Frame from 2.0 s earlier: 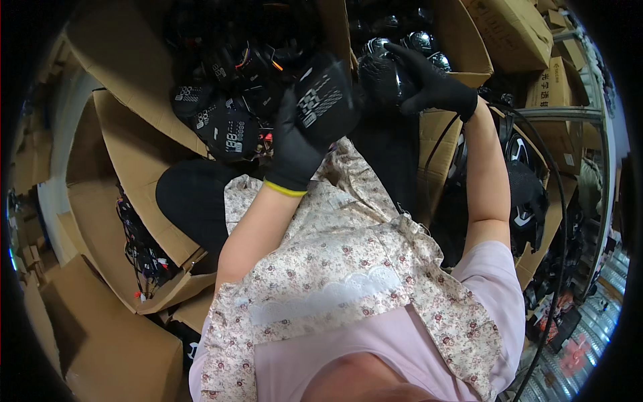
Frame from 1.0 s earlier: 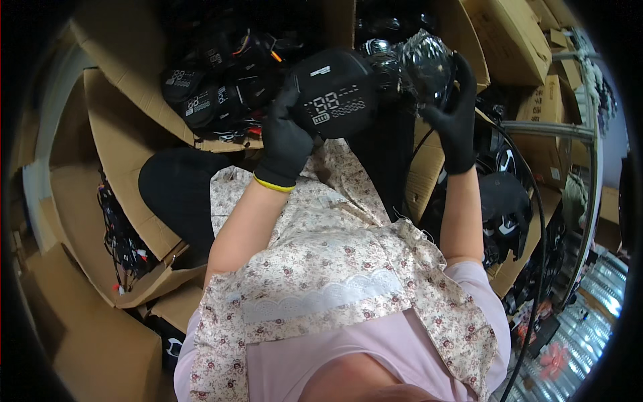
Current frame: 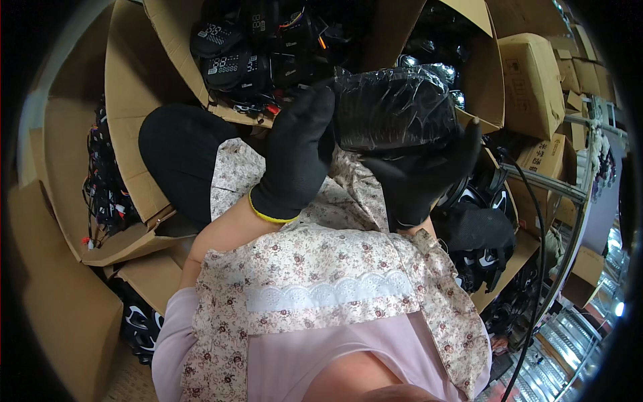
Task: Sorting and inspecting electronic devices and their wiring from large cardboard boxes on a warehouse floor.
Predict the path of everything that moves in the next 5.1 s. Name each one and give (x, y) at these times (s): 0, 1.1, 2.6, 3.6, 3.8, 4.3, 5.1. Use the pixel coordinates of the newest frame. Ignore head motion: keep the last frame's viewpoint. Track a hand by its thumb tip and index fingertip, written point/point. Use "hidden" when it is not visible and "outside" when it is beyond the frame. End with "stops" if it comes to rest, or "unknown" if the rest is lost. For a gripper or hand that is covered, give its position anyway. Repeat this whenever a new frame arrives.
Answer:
black digital display unit with wires: (387, 116) (367, 100) (348, 93) (337, 128) (332, 125) (344, 122) (313, 102)
plastic-wrapped dark display cover: (392, 111) (373, 126) (351, 98) (339, 138) (336, 151) (329, 133) (319, 108)
left hand: (341, 123)/(347, 85) (301, 93)/(326, 84) (325, 107)/(306, 69) (327, 152)/(329, 111) (328, 163)/(332, 126) (322, 175)/(332, 149) (271, 95)/(275, 59)
right hand: (367, 145)/(471, 121) (401, 152)/(402, 122) (370, 137)/(386, 106) (340, 155)/(351, 125) (331, 161)/(344, 135) (338, 171)/(345, 158) (324, 130)/(339, 85)

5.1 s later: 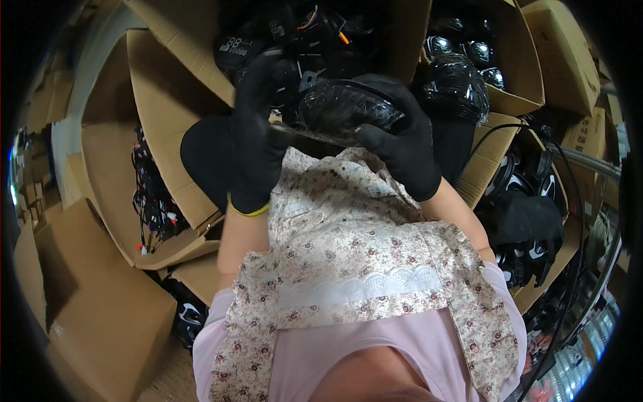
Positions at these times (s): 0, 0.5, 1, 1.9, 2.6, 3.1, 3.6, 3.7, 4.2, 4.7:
black digital display unit with wires: (337, 106) (340, 115) (341, 123) (327, 119) (316, 128) (127, 195) (110, 225) (111, 206) hidden hidden
plastic-wrapped dark display cover: (344, 111) (343, 122) hidden hidden (317, 138) (125, 194) (110, 225) (111, 206) hidden hidden
black digital display unit with wires: hidden hidden hidden hidden hidden hidden hidden hidden (312, 147) (343, 89)
left hand: (293, 106)/(291, 69) (319, 122)/(324, 92) (341, 149)/(335, 114) (321, 141)/(318, 114) (305, 145)/(301, 117) (113, 201)/(111, 185) (105, 231)/(105, 222) (111, 222)/(106, 216) (165, 102)/(149, 86) (311, 116)/(292, 57)
right hand: (352, 132)/(360, 84) (348, 133)/(362, 81) (344, 144)/(343, 94) (344, 150)/(355, 118) (322, 152)/(323, 120) (334, 167)/(331, 160) (321, 155)/(315, 147) (329, 162)/(322, 152) (326, 162)/(319, 146) (376, 76)/(361, 79)

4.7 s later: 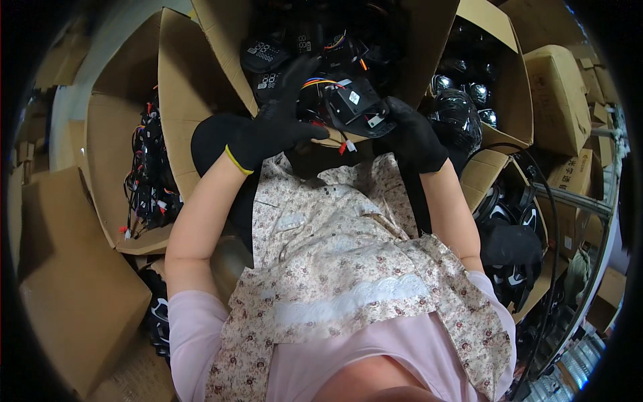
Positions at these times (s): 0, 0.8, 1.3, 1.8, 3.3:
black digital display unit with wires: (357, 107) (378, 87) (365, 116) (370, 110) (418, 134)
plastic-wrapped dark display cover: (455, 121) (455, 121) (455, 121) (455, 121) (498, 107)
left hand: (326, 125)/(320, 68) (284, 51)/(271, 30) (305, 17)/(294, 10) (366, 112)/(375, 85) (403, 113)/(419, 111)
right hand: (388, 100)/(374, 100) (398, 91)/(384, 78) (393, 101)/(370, 90) (387, 118)/(392, 92) (506, 128)/(510, 108)

